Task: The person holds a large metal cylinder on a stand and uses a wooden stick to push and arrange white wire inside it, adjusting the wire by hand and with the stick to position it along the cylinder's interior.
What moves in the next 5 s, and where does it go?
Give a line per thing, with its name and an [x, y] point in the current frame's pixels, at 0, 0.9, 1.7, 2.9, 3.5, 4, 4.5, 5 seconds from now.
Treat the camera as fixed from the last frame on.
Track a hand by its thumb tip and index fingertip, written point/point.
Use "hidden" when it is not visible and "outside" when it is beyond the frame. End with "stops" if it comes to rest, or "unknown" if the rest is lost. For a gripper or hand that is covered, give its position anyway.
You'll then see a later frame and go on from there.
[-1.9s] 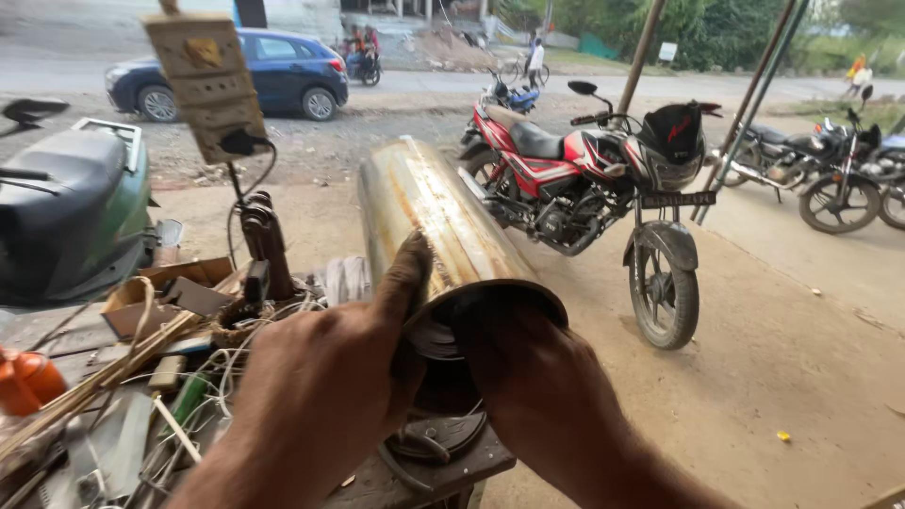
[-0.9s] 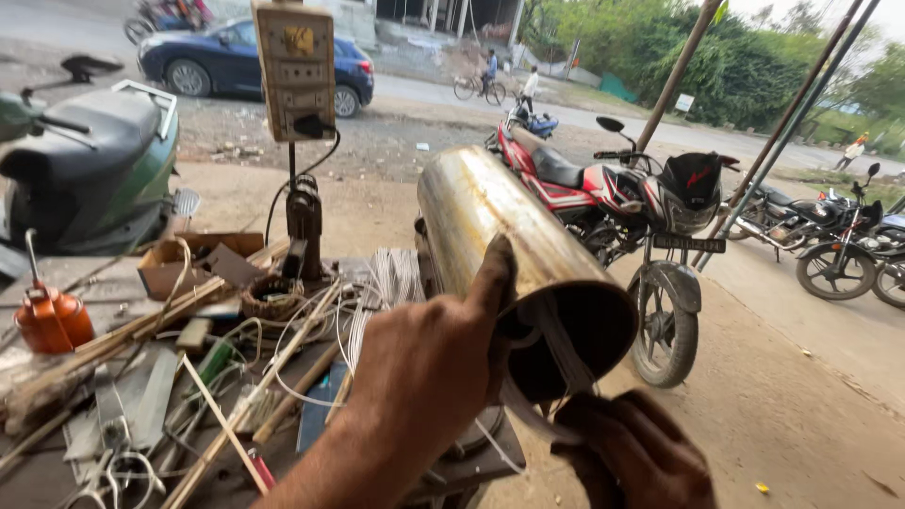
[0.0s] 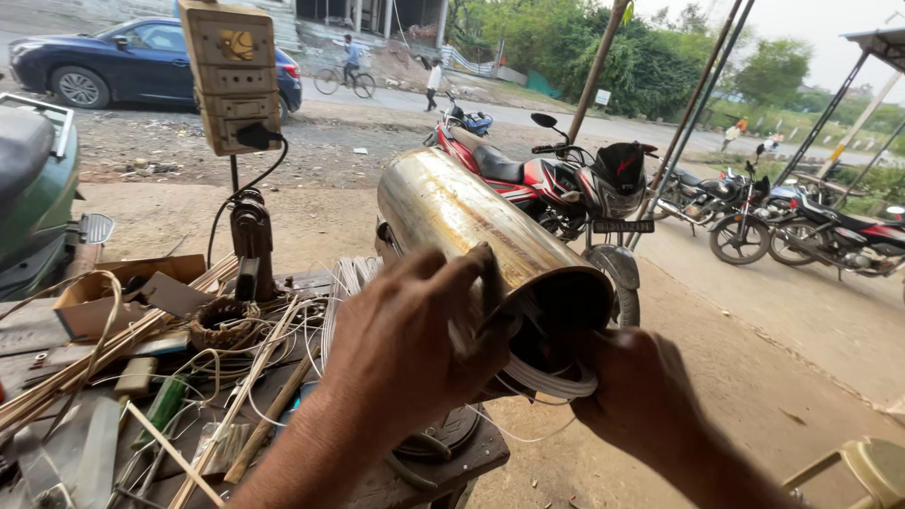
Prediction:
large metal cylinder on swivel stand: [481, 247] [480, 232] [477, 230] [479, 242] [481, 243] [475, 244] [458, 246] [466, 244]
white wire winding loops: [544, 376] [529, 357] hidden [474, 337] [443, 342] [463, 361] [466, 371] [469, 366]
left hand: [491, 340]/[473, 265] [519, 315]/[524, 242] [514, 336]/[502, 270] [471, 341]/[496, 259] [410, 305]/[432, 257] [422, 399]/[453, 313] [416, 347]/[424, 300] [437, 337]/[423, 299]
right hand: [562, 374]/[557, 344] [537, 352]/[558, 334] [534, 324]/[546, 324] [513, 355]/[514, 328] [461, 404]/[461, 375] [472, 408]/[467, 371] [466, 426]/[485, 393] [467, 425]/[485, 393]

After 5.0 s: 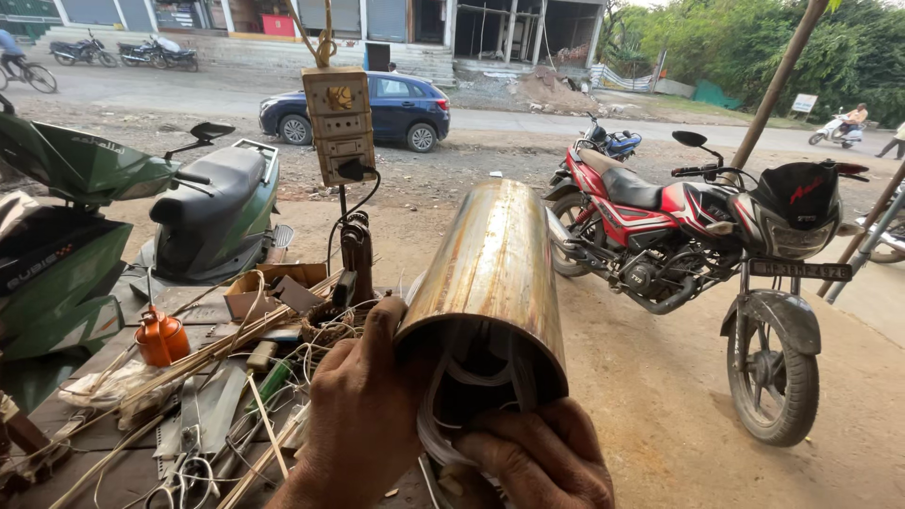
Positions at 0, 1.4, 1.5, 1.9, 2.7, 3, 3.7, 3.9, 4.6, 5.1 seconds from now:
large metal cylinder on swivel stand: [489, 283] [478, 311] [476, 314] [493, 329] [499, 313] [505, 314] [519, 313] [516, 312] [542, 339] [557, 347]
white wire winding loops: [460, 410] [440, 417] [446, 417] [500, 428] [483, 375] [468, 368] [486, 377] [479, 372] [485, 355] [543, 380]
left hand: [448, 373]/[436, 333] [435, 351]/[420, 313] [445, 360]/[424, 322] [467, 418]/[461, 359] [442, 419]/[433, 412] [439, 390]/[422, 388] [458, 401]/[449, 355] [423, 387]/[435, 361] [434, 373]/[433, 377] [522, 422]/[524, 416]
right hand: [448, 472]/[463, 442] [464, 446]/[459, 414] [467, 447]/[467, 421] [566, 410]/[578, 394] [387, 281]/[406, 271] [374, 276]/[396, 278] [397, 264]/[406, 270] [393, 266]/[399, 280] [407, 310]/[399, 306] [518, 300]/[510, 287]

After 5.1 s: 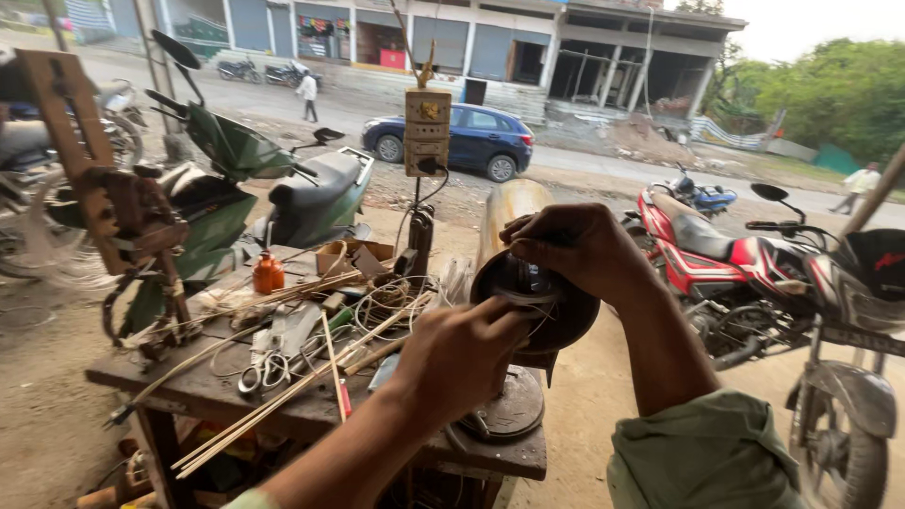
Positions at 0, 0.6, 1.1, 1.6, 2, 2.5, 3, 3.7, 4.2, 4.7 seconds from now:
large metal cylinder on swivel stand: [529, 262] [501, 243] [518, 239] [528, 244] [512, 239] [491, 233] [498, 224] [496, 218] [501, 224] [500, 212]
left hand: [509, 334]/[512, 332] [425, 310]/[422, 305] [621, 297]/[636, 265] [650, 298]/[657, 270] unknown
right hand: [522, 251]/[519, 243] [599, 310]/[601, 301] [563, 352]/[579, 322] [662, 399]/[663, 371] [694, 408]/[690, 390] [603, 369]/[596, 349] [562, 356]/[559, 352] [529, 360]/[526, 330] [558, 352]/[542, 314] [555, 360]/[540, 335]

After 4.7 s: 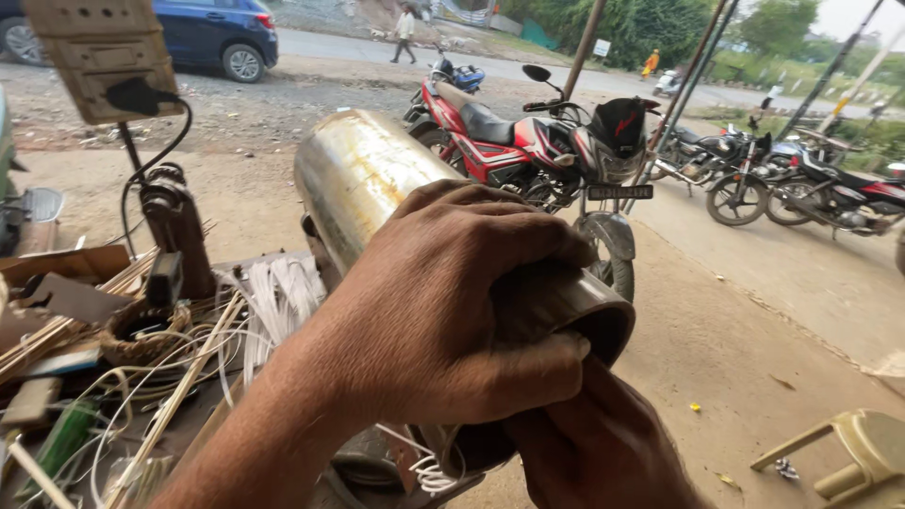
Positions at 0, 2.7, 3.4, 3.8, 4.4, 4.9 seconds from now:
large metal cylinder on swivel stand: [417, 233] [408, 193] [379, 208] [402, 207] [409, 196] [401, 199]
bundle of white wire coils: [280, 304] [447, 409] [511, 373] stops
left hand: [570, 369]/[571, 264] [376, 170]/[324, 173] [448, 161]/[394, 169] [424, 167]/[392, 172] [405, 165]/[392, 166] [383, 167]/[383, 157]
right hand: [525, 413]/[493, 386] outside [407, 294]/[432, 198] [402, 318]/[402, 269] [383, 298]/[390, 301] [355, 339]/[386, 251]

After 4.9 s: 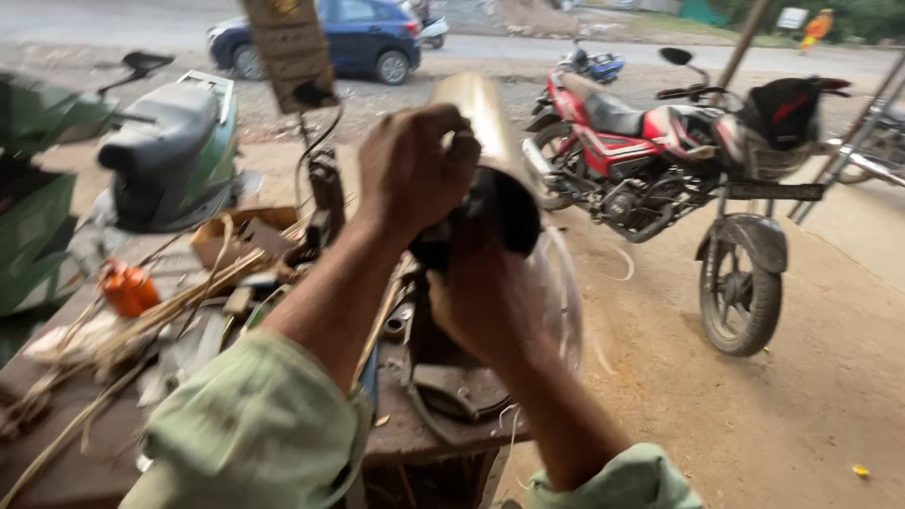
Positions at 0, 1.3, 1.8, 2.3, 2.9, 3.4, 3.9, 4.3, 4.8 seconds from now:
large metal cylinder on swivel stand: [478, 167] [464, 170] [464, 170] [464, 170] [468, 159] [467, 151] [462, 155] [467, 157] [470, 160]
flat wooden stick: [373, 332] [365, 330] [448, 479] [619, 374] [719, 304] [720, 275] [663, 185] [803, 104] [813, 301]
left hand: [466, 140]/[469, 133] [376, 365]/[375, 355] [443, 445]/[445, 437] [421, 277]/[393, 239] [461, 205]/[405, 192] [443, 209]/[403, 190] [442, 213]/[401, 183] [451, 208]/[401, 183] [454, 211]/[362, 175]
right hand: [432, 275]/[464, 210] [541, 477]/[545, 419] [391, 440]/[391, 406] outside [570, 201]/[536, 215] [606, 164]/[528, 194] [578, 101]/[508, 167] [626, 53]/[544, 145] [705, 174]/[591, 208]

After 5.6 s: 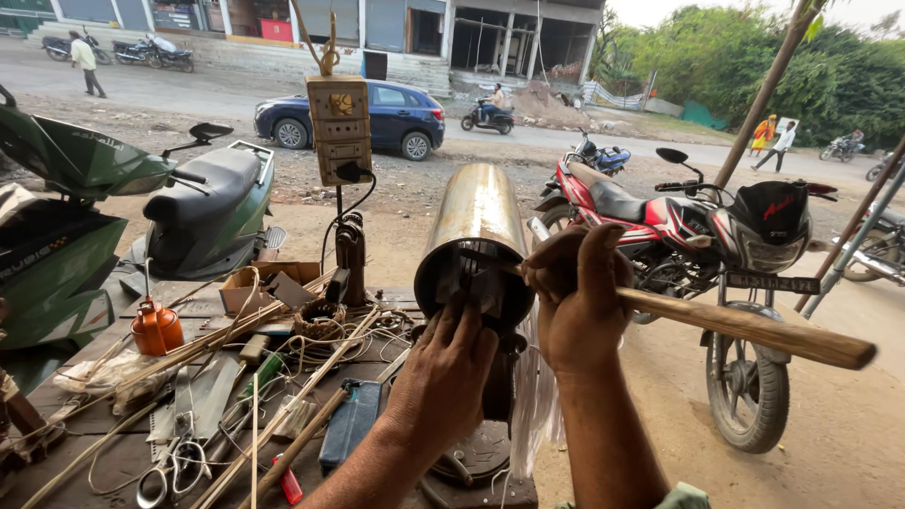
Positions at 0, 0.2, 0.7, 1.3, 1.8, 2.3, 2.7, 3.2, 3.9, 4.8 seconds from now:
flat wooden stick: [679, 311] [677, 312] [687, 323] [680, 426] [639, 320] [687, 349] [631, 429] [641, 344] [595, 422] [620, 364]
left hand: [474, 362]/[483, 330] [470, 375]/[480, 344] [471, 328]/[423, 258] [484, 311]/[421, 232] [479, 314]/[413, 236] [467, 311]/[413, 233] [465, 315]/[413, 233] [463, 310]/[415, 237] [469, 313]/[417, 228] [458, 309]/[416, 234]
right hand: [615, 227]/[547, 267] [623, 234]/[545, 269] [628, 238]/[554, 277] [653, 325]/[560, 338] [586, 235]/[528, 264] [613, 254]/[554, 291] [646, 355]/[567, 362] [582, 254]/[542, 275] [575, 345]/[541, 354] [587, 280]/[559, 293]

